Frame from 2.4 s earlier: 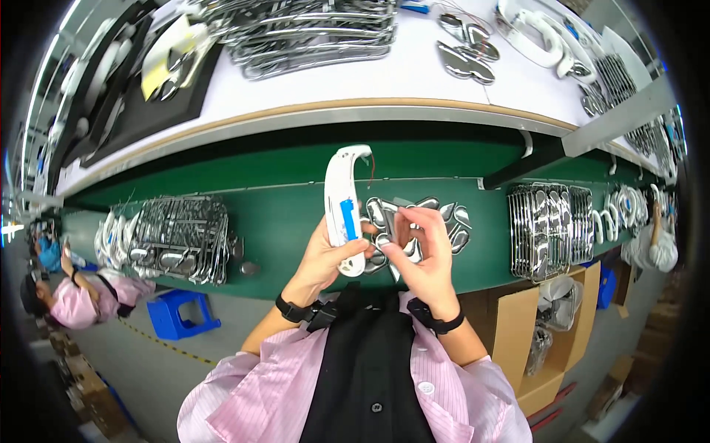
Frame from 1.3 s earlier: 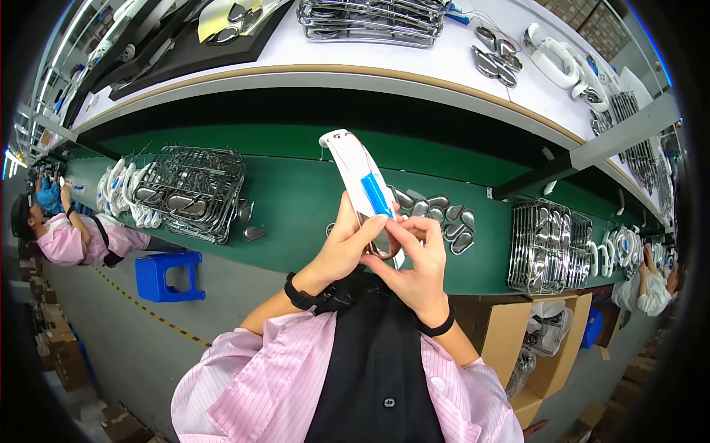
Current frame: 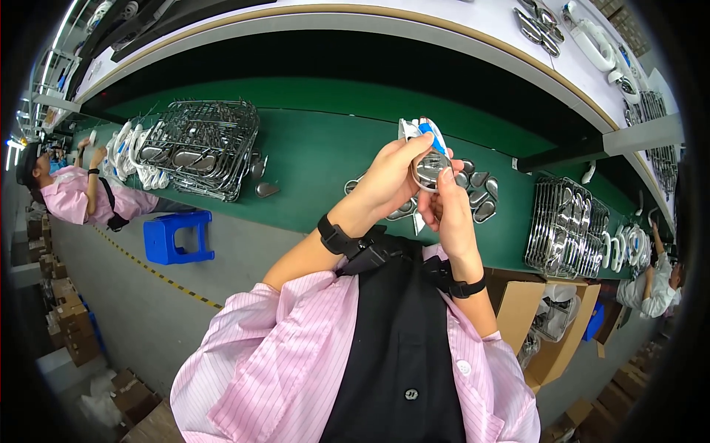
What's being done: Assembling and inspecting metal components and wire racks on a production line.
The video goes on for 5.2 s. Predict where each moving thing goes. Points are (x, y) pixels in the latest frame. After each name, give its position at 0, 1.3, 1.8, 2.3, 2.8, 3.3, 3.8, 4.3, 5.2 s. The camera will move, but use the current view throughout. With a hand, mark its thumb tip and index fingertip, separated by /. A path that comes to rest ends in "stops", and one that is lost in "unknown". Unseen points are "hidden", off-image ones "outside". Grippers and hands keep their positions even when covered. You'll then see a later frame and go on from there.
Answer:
white curved housing with blue battery: (422, 137) (452, 133) (478, 113) (463, 108) (425, 159) (466, 92) (514, 68) (578, 142) (578, 142)
chrome teardrop cover: (430, 169) (413, 200) (427, 200) hidden hidden hidden hidden hidden hidden
left hand: (426, 133)/(448, 151) (419, 156)/(442, 135) (428, 169)/(453, 134) (423, 169)/(437, 125) (403, 206)/(410, 165) (376, 144)/(371, 136) (363, 114)/(343, 90) (322, 205)/(312, 186) (324, 204)/(315, 193)
right hand: (447, 170)/(423, 212) (427, 210)/(438, 198) (438, 199)/(442, 200) (427, 193)/(432, 193) (443, 206)/(440, 204) (478, 223)/(480, 230) (475, 221)/(476, 230) (479, 216)/(479, 226) (535, 256)/(557, 258)

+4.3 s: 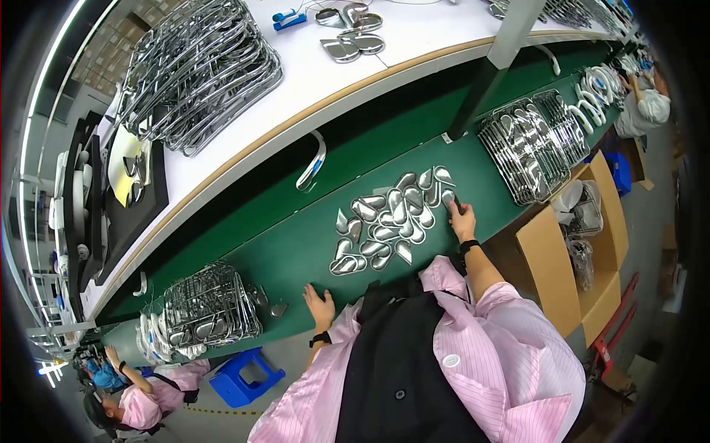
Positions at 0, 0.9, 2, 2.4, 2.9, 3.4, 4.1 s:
wire rack with chrome covers: (536, 144) (526, 145) (391, 218) (389, 218) (373, 205) (410, 211) (415, 196)
left hand: (326, 293)/(308, 285) (326, 292)/(314, 288) (368, 263)/(367, 256) (358, 253)/(364, 250) (352, 244)/(357, 239) (394, 238)/(403, 236) (393, 224)/(402, 220)
right hand: (449, 203)/(456, 209) (518, 192)/(538, 175) (488, 167)/(477, 153) (437, 199)/(406, 194) (436, 193)/(425, 184) (436, 222)/(425, 215) (443, 190)/(427, 178)

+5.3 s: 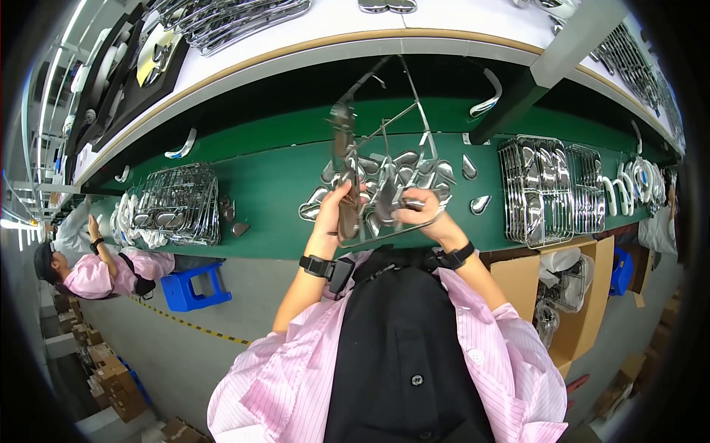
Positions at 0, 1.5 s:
wire rack with chrome covers: (384, 161) outside
left hand: (349, 181)/(359, 180) outside
right hand: (394, 215)/(388, 199) (457, 204)/(454, 203)

